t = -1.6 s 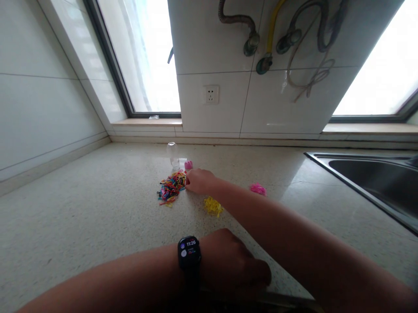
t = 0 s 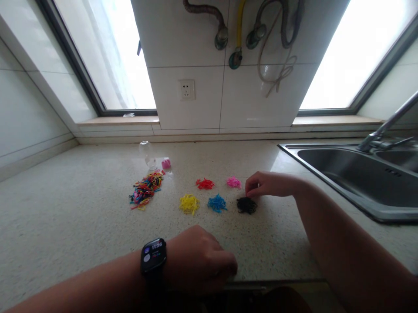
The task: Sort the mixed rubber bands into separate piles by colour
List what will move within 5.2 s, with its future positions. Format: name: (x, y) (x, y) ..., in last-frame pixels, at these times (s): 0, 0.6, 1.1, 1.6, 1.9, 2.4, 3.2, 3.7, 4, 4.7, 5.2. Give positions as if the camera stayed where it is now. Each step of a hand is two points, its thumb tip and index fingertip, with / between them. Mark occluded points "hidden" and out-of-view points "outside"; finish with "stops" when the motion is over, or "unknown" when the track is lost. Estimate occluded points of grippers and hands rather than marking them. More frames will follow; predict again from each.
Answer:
black rubber band: hidden hidden hidden hidden hidden hidden hidden hidden hidden (176, 172) (234, 212)
left hand: (225, 275)/(230, 274) (225, 274)/(229, 276) (224, 278)/(232, 279) (171, 174)/(176, 172) (162, 173)/(165, 172) (160, 174)/(162, 175) (162, 172)/(163, 172) (162, 172)/(162, 173) (162, 172)/(162, 173) (175, 175)/(176, 174) (230, 214)/(230, 214)
right hand: (248, 197)/(249, 198) (247, 172)/(249, 177) (247, 172)/(249, 178) (246, 172)/(250, 178) (246, 173)/(249, 178) (246, 173)/(250, 178) (246, 173)/(249, 178) (246, 173)/(249, 178) (245, 172)/(249, 178) (246, 172)/(248, 177) (246, 170)/(246, 174)

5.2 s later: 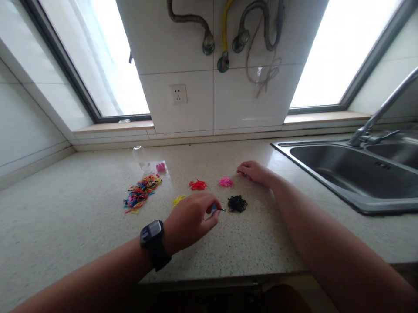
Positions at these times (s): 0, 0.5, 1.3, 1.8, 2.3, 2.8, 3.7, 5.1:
black rubber band: (223, 210) (237, 194) hidden hidden hidden hidden hidden hidden
yellow rubber band: hidden hidden hidden hidden hidden (161, 177) (182, 173) (193, 183)
left hand: (219, 213)/(219, 212) (236, 196)/(239, 197) (236, 285)/(233, 281) (234, 295)/(221, 286) (236, 299)/(220, 286) (234, 298)/(221, 285) (235, 297)/(217, 285) (185, 183)/(189, 177)
right hand: (238, 169)/(239, 173) (238, 169)/(239, 173) (238, 169)/(239, 174) (215, 162)/(214, 164) (163, 184)/(165, 181) (162, 179)/(165, 179) (184, 175)/(185, 177) (194, 186)/(195, 188)

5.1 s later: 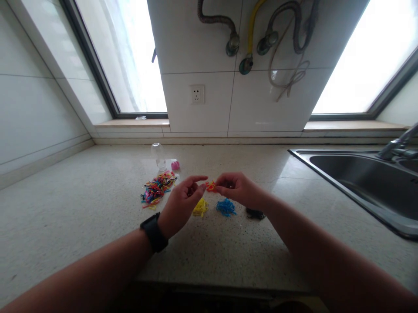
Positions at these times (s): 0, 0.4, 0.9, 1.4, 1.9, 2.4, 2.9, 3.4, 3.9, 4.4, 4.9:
yellow rubber band: (212, 186) (213, 189) (212, 188) (213, 188) (212, 187) (209, 187) (204, 200) hidden hidden hidden hidden
yellow rubber band: (210, 185) (211, 188) (208, 186) (199, 197) hidden hidden hidden hidden hidden hidden hidden
left hand: (206, 185)/(209, 179) (212, 191)/(212, 190) (208, 187)/(209, 188) (198, 195)/(199, 198) (196, 190)/(196, 193) (194, 190)/(196, 192) (194, 189)/(195, 192) (187, 181)/(190, 183) (172, 176)/(173, 172) (171, 175)/(173, 174) (167, 174)/(171, 174)
right hand: (214, 189)/(214, 191) (212, 193)/(213, 195) (214, 190)/(214, 192) (216, 189)/(215, 191) (215, 189)/(214, 190) (212, 191)/(211, 193) (207, 200)/(209, 201) (240, 167)/(240, 171) (245, 171)/(244, 175) stops

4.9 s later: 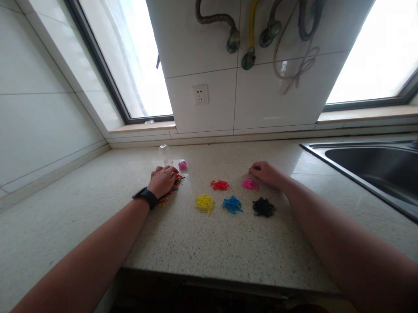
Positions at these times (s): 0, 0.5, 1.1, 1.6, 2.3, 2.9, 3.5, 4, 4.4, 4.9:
red rubber band: hidden hidden (179, 169) (205, 179) (213, 184) (217, 176) (221, 173) (222, 172) (224, 170) (227, 173)
red rubber band: hidden hidden (179, 169) (205, 179) (210, 185) (209, 181) (209, 184) (211, 184) (212, 185) hidden
left hand: (175, 174)/(178, 174) (178, 175)/(178, 176) (179, 169)/(178, 170) (202, 179)/(201, 182) (208, 185)/(207, 188) (206, 182)/(205, 184) (205, 179)/(207, 181) (207, 186)/(213, 184) (206, 186)/(210, 186) (205, 184)/(209, 187)
right hand: (250, 170)/(250, 173) (250, 171)/(250, 173) (250, 171)/(250, 173) (240, 167)/(238, 169) (215, 188)/(217, 189) (221, 178)/(222, 181) (224, 174)/(225, 177) (226, 173)/(226, 176) (228, 172)/(228, 175) (230, 174)/(231, 175)

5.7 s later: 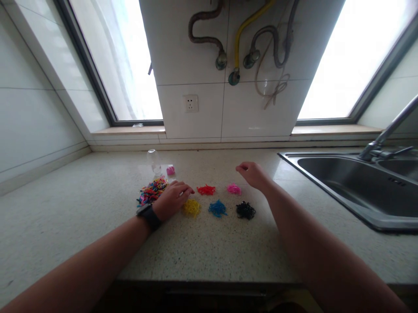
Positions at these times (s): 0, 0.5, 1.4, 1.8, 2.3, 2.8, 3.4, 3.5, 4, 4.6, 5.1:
blue rubber band: hidden hidden hidden hidden hidden hidden (164, 193) (170, 192) (222, 187) stops
left hand: (190, 190)/(194, 195) (190, 193)/(194, 199) (213, 239)/(213, 242) (236, 302)/(230, 291) (233, 299)/(227, 289) (237, 305)/(223, 290) (237, 306)/(226, 288) (236, 306)/(225, 288) (233, 299)/(227, 289) (231, 298)/(228, 293) (232, 300)/(224, 292)
right hand: (237, 168)/(237, 172) (239, 176)/(238, 179) (238, 176)/(238, 179) (238, 177)/(237, 179) (232, 166)/(232, 167) (171, 191)/(172, 190) (169, 191)/(170, 191) (176, 189)/(176, 189) (222, 187)/(225, 189) stops

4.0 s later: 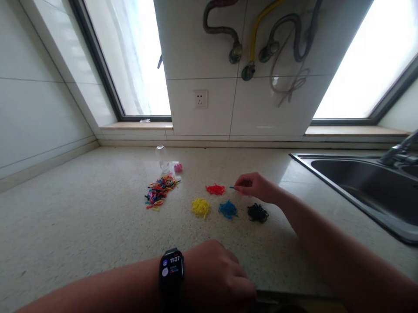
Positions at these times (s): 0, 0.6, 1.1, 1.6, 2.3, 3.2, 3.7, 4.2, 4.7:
blue rubber band: (233, 187) (232, 186) (231, 187) (231, 195) hidden hidden hidden hidden hidden
left hand: (248, 308)/(241, 296) (247, 307)/(243, 301) (247, 309)/(239, 299) (247, 307)/(241, 299) (246, 307)/(240, 299) (217, 224)/(221, 225) (170, 180)/(169, 181) (173, 182)/(174, 181) (171, 183)/(171, 184)
right hand: (234, 187)/(236, 189) (234, 187)/(235, 188) (234, 188)/(236, 188) (233, 195)/(234, 195) (238, 188)/(239, 191) (250, 177)/(248, 181) stops

